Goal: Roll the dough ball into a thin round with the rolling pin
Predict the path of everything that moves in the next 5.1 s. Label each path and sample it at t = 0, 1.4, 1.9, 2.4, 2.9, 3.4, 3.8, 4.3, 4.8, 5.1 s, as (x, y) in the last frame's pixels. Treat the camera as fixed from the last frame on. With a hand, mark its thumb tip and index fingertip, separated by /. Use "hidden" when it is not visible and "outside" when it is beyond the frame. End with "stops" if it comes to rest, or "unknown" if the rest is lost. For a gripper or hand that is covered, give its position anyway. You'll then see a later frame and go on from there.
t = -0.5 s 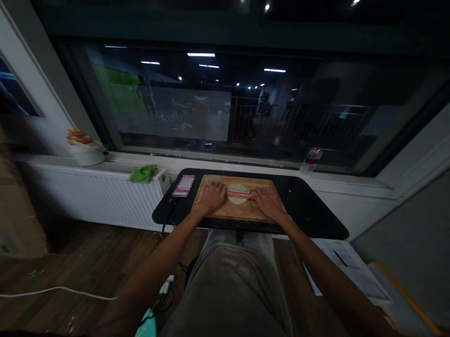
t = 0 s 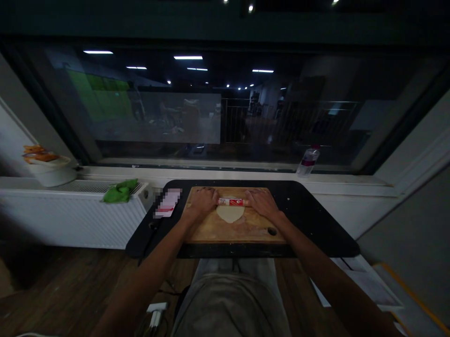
left hand: (216, 197)/(215, 196) (215, 201)/(217, 197) (217, 197)/(216, 198) (218, 196)/(217, 199) (222, 200)/(218, 199) (236, 221)/(229, 193) (235, 219)/(229, 191) (224, 213)/(228, 193) (221, 199)/(223, 193) (220, 190)/(222, 185)
right hand: (247, 192)/(245, 194) (243, 194)/(240, 194) (243, 193)/(241, 193) (243, 193)/(241, 194) (242, 202)/(238, 199) (245, 203)/(242, 196) (243, 202)/(241, 194) (242, 202)/(240, 195) (246, 194)/(242, 190) (243, 190)/(240, 188)

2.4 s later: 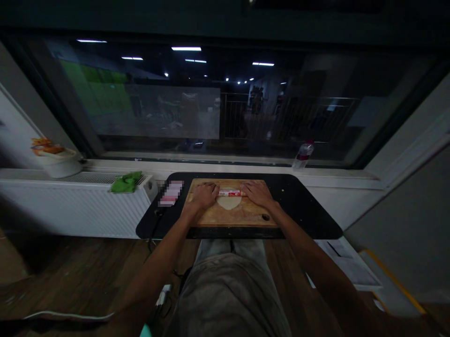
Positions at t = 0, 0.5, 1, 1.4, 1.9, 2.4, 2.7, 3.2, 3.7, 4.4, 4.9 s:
left hand: (218, 188)/(216, 191) (222, 191)/(218, 190) (234, 210)/(228, 185) (233, 208)/(228, 183) (223, 204)/(227, 185) (220, 190)/(222, 185) (219, 182)/(221, 178) (215, 193)/(218, 189) (216, 194)/(217, 192) (215, 191)/(218, 185) (217, 194)/(218, 192)

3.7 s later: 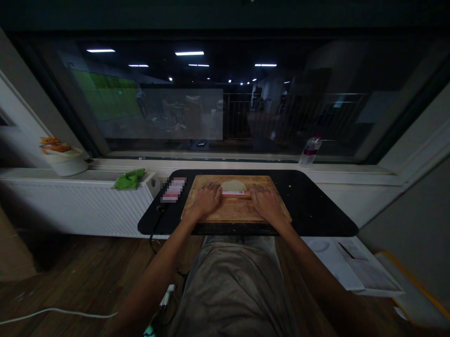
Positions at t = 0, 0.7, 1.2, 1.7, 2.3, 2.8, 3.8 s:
left hand: (220, 191)/(221, 190) (219, 189)/(222, 182) (221, 191)/(222, 189) (221, 191)/(222, 190) (221, 187)/(222, 186) (221, 181)/(223, 177) (224, 183)/(227, 182)
right hand: (251, 190)/(248, 188) (250, 183)/(249, 185) (250, 188)/(250, 188) (250, 192)/(250, 190) (249, 188)/(250, 190) (249, 181)/(249, 182) (246, 185)/(245, 178)

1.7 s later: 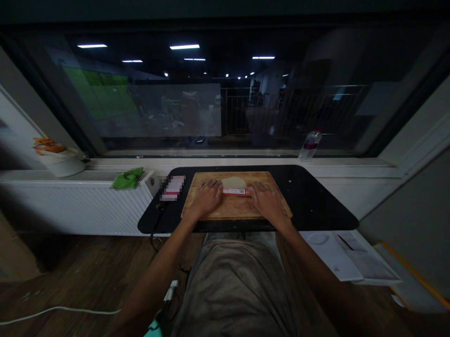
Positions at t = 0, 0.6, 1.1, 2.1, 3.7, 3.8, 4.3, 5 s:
left hand: (221, 187)/(222, 187) (221, 184)/(221, 183) (221, 178)/(223, 173) (223, 180)/(226, 178) (224, 183)/(227, 181) (224, 182)/(227, 181) stops
right hand: (250, 188)/(250, 186) (249, 184)/(250, 186) (249, 177)/(248, 178) (245, 181)/(245, 174) (246, 174)/(247, 169) (245, 180)/(247, 173) (248, 187)/(251, 177) (247, 184)/(249, 179)

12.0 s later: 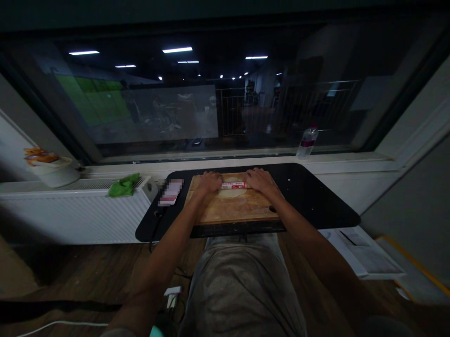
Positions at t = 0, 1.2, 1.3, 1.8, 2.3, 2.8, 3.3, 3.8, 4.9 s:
left hand: (219, 181)/(220, 180) (223, 182)/(222, 177) (223, 183)/(223, 179) (221, 182)/(223, 178) (218, 172)/(218, 170) (220, 180)/(219, 176) (217, 188)/(220, 180) (218, 170)/(218, 168) (219, 188)/(219, 185)

